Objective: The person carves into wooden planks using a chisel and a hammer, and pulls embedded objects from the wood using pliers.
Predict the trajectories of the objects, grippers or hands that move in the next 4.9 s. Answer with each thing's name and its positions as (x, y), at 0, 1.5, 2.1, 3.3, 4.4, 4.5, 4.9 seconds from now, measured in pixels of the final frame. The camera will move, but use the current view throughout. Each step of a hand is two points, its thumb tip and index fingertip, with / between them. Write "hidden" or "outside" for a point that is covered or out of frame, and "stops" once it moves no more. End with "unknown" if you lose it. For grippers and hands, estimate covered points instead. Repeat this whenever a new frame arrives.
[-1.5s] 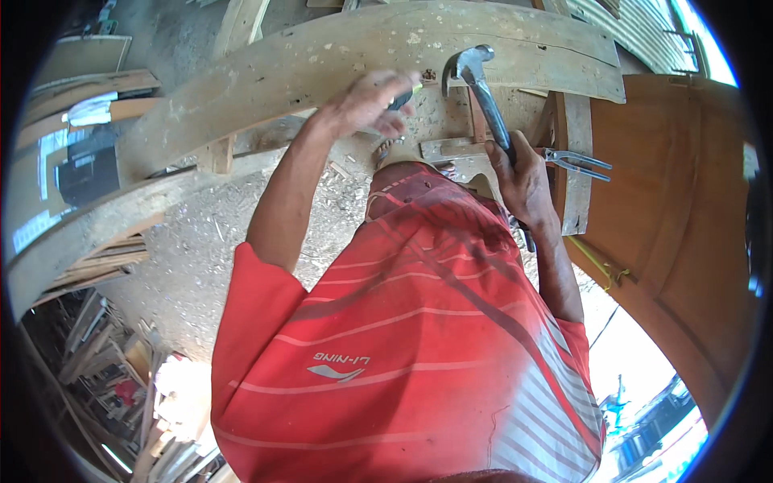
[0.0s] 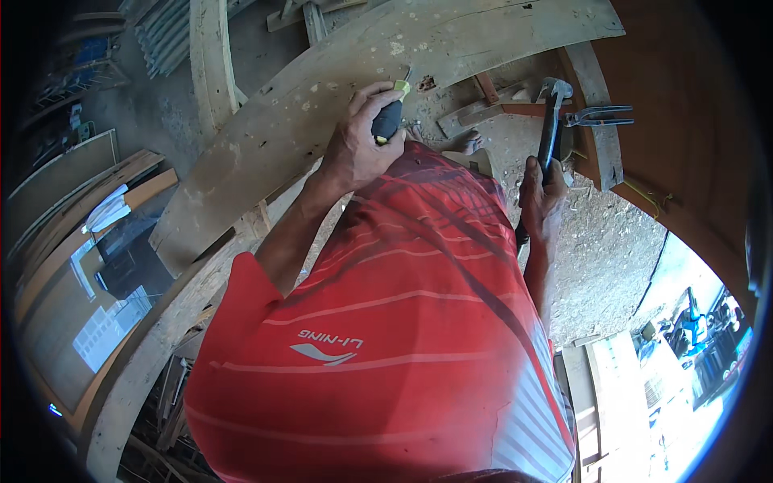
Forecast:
claw hammer with black handle: (547, 142) (516, 196) (491, 188) (476, 222) (567, 270) (538, 310) (515, 163)
chisel with black and yellow handle: (390, 112) (343, 15) (340, 21) (496, 57) (494, 104) (495, 107) (490, 117)
left hand: (398, 130)/(397, 90) (376, 36)/(346, 14) (361, 35)/(342, 12) (498, 82)/(500, 67) (493, 132)/(496, 117) (494, 132)/(496, 116) (486, 130)/(495, 121)
right hand: (530, 159)/(529, 170) (505, 212)/(509, 214) (478, 190)/(475, 203) (460, 227)/(457, 232) (520, 243)/(509, 245) (506, 234)/(494, 236) (484, 155)/(486, 178)

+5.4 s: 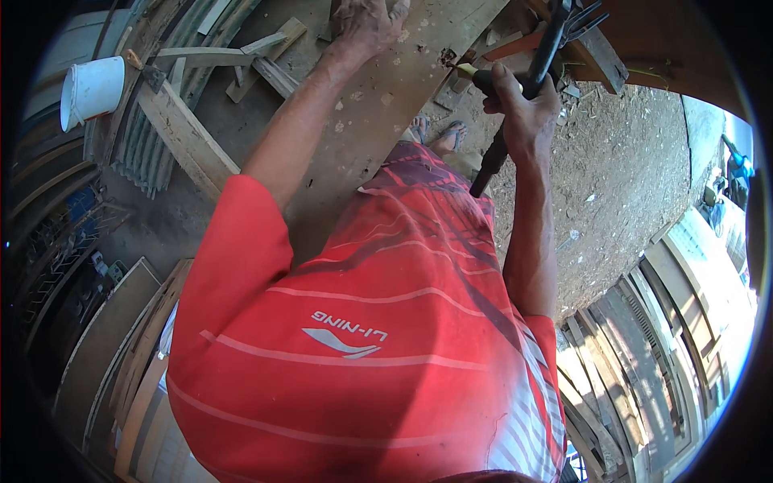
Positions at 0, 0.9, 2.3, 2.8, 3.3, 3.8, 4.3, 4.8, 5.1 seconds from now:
claw hammer with black handle: (536, 72) (549, 104) (495, 138) (498, 118) (523, 92) (532, 106) (518, 116) (531, 116) (527, 113)
chisel with black and yellow handle: (481, 80) (493, 101) (463, 120) (477, 124) (482, 105) (499, 109) (487, 117) (429, 32) (410, 25)
left hand: (406, 6)/outside (432, 79)/(442, 65) (478, 123)/(478, 94) (477, 125)/(478, 107) (477, 117)/(474, 94) (497, 111)/(498, 96) (483, 122)/(495, 105) (460, 52)/(448, 35) (442, 36)/(435, 27)
right hand: (493, 69)/(507, 82) (518, 101)/(524, 112) (484, 156)/(492, 167) (468, 128)/(480, 136) (489, 104)/(498, 116) (494, 115)/(509, 127) (498, 121)/(500, 132) (514, 122)/(510, 132) (509, 120)/(506, 135)

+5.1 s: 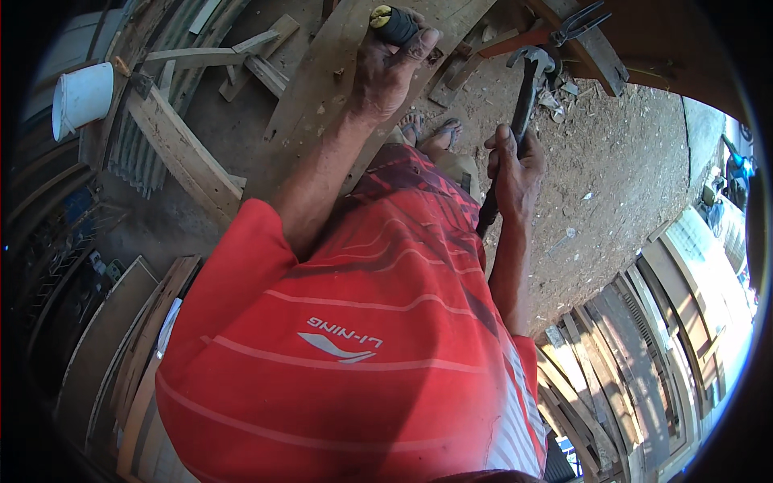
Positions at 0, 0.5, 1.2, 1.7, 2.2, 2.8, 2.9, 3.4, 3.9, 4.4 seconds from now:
claw hammer with black handle: (521, 118) (516, 121) (510, 123) (506, 122) (547, 85) (653, 96) (530, 72) (489, 74) (516, 88) (509, 101)
chisel with black and yellow handle: (396, 27) (379, 22) (408, 21) (409, 24) (432, 30) (425, 24) (421, 26) (419, 36) (389, 14) (385, 19)
left hand: (430, 38)/(423, 28) (382, 15)/(392, 11) (426, 19)/(423, 9) (437, 33)/(428, 18) (449, 51)/(441, 38) (443, 49)/(432, 25) (442, 51)/(433, 23) (438, 53)/(431, 24) (405, 13)/(391, 5) (399, 17)/(390, 7)
right hand: (501, 126)/(499, 140) (499, 126)/(497, 138) (499, 135)/(495, 140) (495, 133)/(494, 136) (538, 110)/(541, 81) (607, 117)/(584, 102) (524, 114)/(536, 110) (503, 101)/(520, 98) (509, 97)/(509, 115) (505, 110)/(504, 134)

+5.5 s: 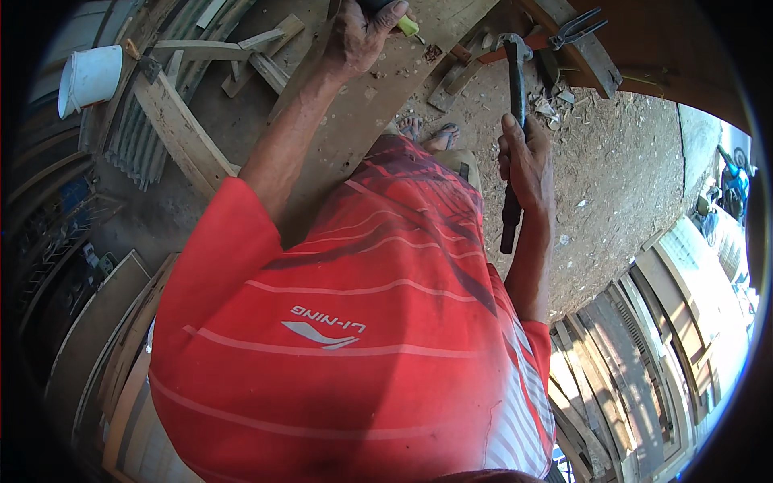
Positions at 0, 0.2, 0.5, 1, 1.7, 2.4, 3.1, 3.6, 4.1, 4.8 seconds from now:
claw hammer with black handle: (517, 118) (514, 121) (519, 126) (525, 139) (515, 134) (509, 103) (691, 116) (741, 215) (566, 82) (532, 112)
chisel with black and yellow handle: (389, 12) (411, 37) (402, 19) (407, 25) (399, 18) (402, 22) (435, 27) (436, 30) (431, 28) (398, 22)
left hand: (407, 6)/outside (425, 33)/(411, 17) (420, 26)/(404, 3) (411, 13)/outside (411, 12)/outside (422, 35)/(410, 17) (451, 48)/(434, 21) (447, 52)/(436, 26) (453, 49)/(445, 21) (420, 32)/(411, 16)
right hand: (507, 115)/(505, 136) (505, 119)/(503, 140) (508, 124)/(506, 145) (516, 137)/(513, 156) (505, 131)/(504, 152) (501, 110)/(505, 128) (622, 100)/(595, 95) (703, 183)/(657, 125) (545, 105)/(546, 116) (523, 128)/(525, 141)

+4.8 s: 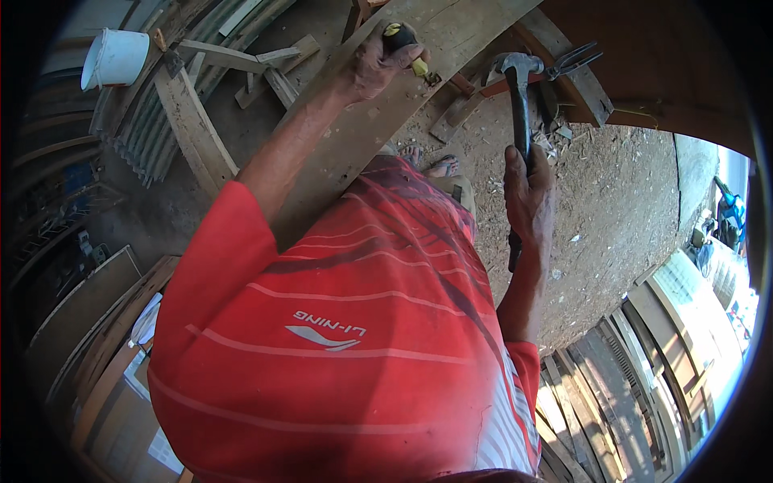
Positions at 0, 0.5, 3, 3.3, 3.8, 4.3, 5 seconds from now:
claw hammer with black handle: (522, 135) (511, 147) (526, 151) (535, 166) (522, 167) (537, 154) (490, 140)
chisel with black and yellow handle: (405, 48) (417, 52) (426, 36) (427, 39) (422, 55) (461, 86) (455, 83)
left hand: (423, 58)/(417, 44) (427, 58)/(418, 43) (449, 26)/(443, 28) (449, 30)/(446, 33) (447, 56)/(443, 58) (483, 99)/(470, 82) (480, 85)/(469, 75)
right hand: (512, 150)/(514, 163) (503, 157)/(505, 172) (514, 166)/(519, 177) (522, 175)/(524, 186) (512, 178)/(516, 188) (505, 171)/(516, 171) (503, 158)/(517, 164)

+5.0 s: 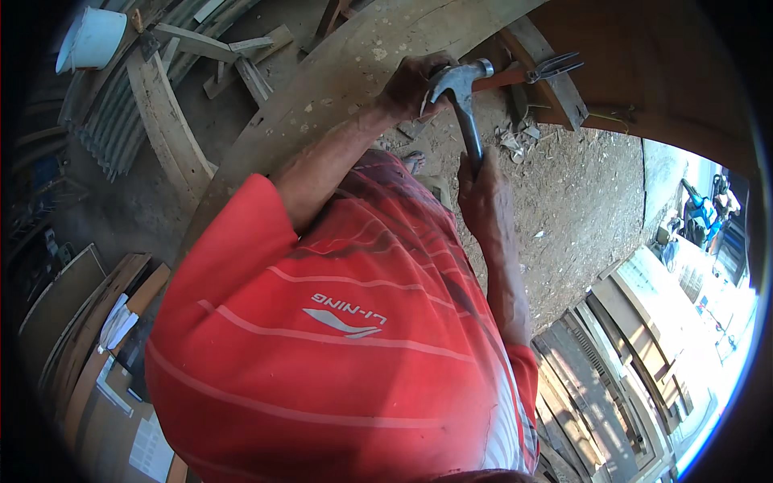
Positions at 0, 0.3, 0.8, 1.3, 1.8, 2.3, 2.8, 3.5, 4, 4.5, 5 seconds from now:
claw hammer with black handle: (471, 139) (657, 245) (502, 143) (522, 151) (537, 115) (544, 124) (531, 96) (490, 5) (499, 12) stops
chisel with black and yellow handle: (437, 82) (437, 77) (439, 81) (466, 119) (417, 89) (373, 58) (377, 36) (278, 147) (438, 134) (525, 152) (456, 111)
metal pliers: (553, 66) (553, 66) (553, 66) (553, 66) (553, 66) (553, 66) (553, 66) (553, 66) (541, 71) (560, 169) (503, 96)
left hand: (462, 86)/(452, 75) (461, 86)/(449, 75) (460, 92)/(449, 79) (470, 122)/(467, 110) (444, 87)/(433, 82) (365, 37)/(372, 42) (385, 6)/(383, 27) (292, 114)/(288, 130) (464, 128)/(442, 131) (527, 155)/(530, 136) (475, 105)/(464, 98)
right hand: (484, 157)/(496, 163) (596, 204)/(574, 197) (487, 158)/(492, 170) (510, 160)/(508, 174) (526, 131)/(527, 144) (533, 136)/(535, 145) (521, 112)/(525, 117) (526, 33)/(520, 20) (558, 79)/(548, 61) (538, 143)/(532, 150) (535, 100)/(510, 84)

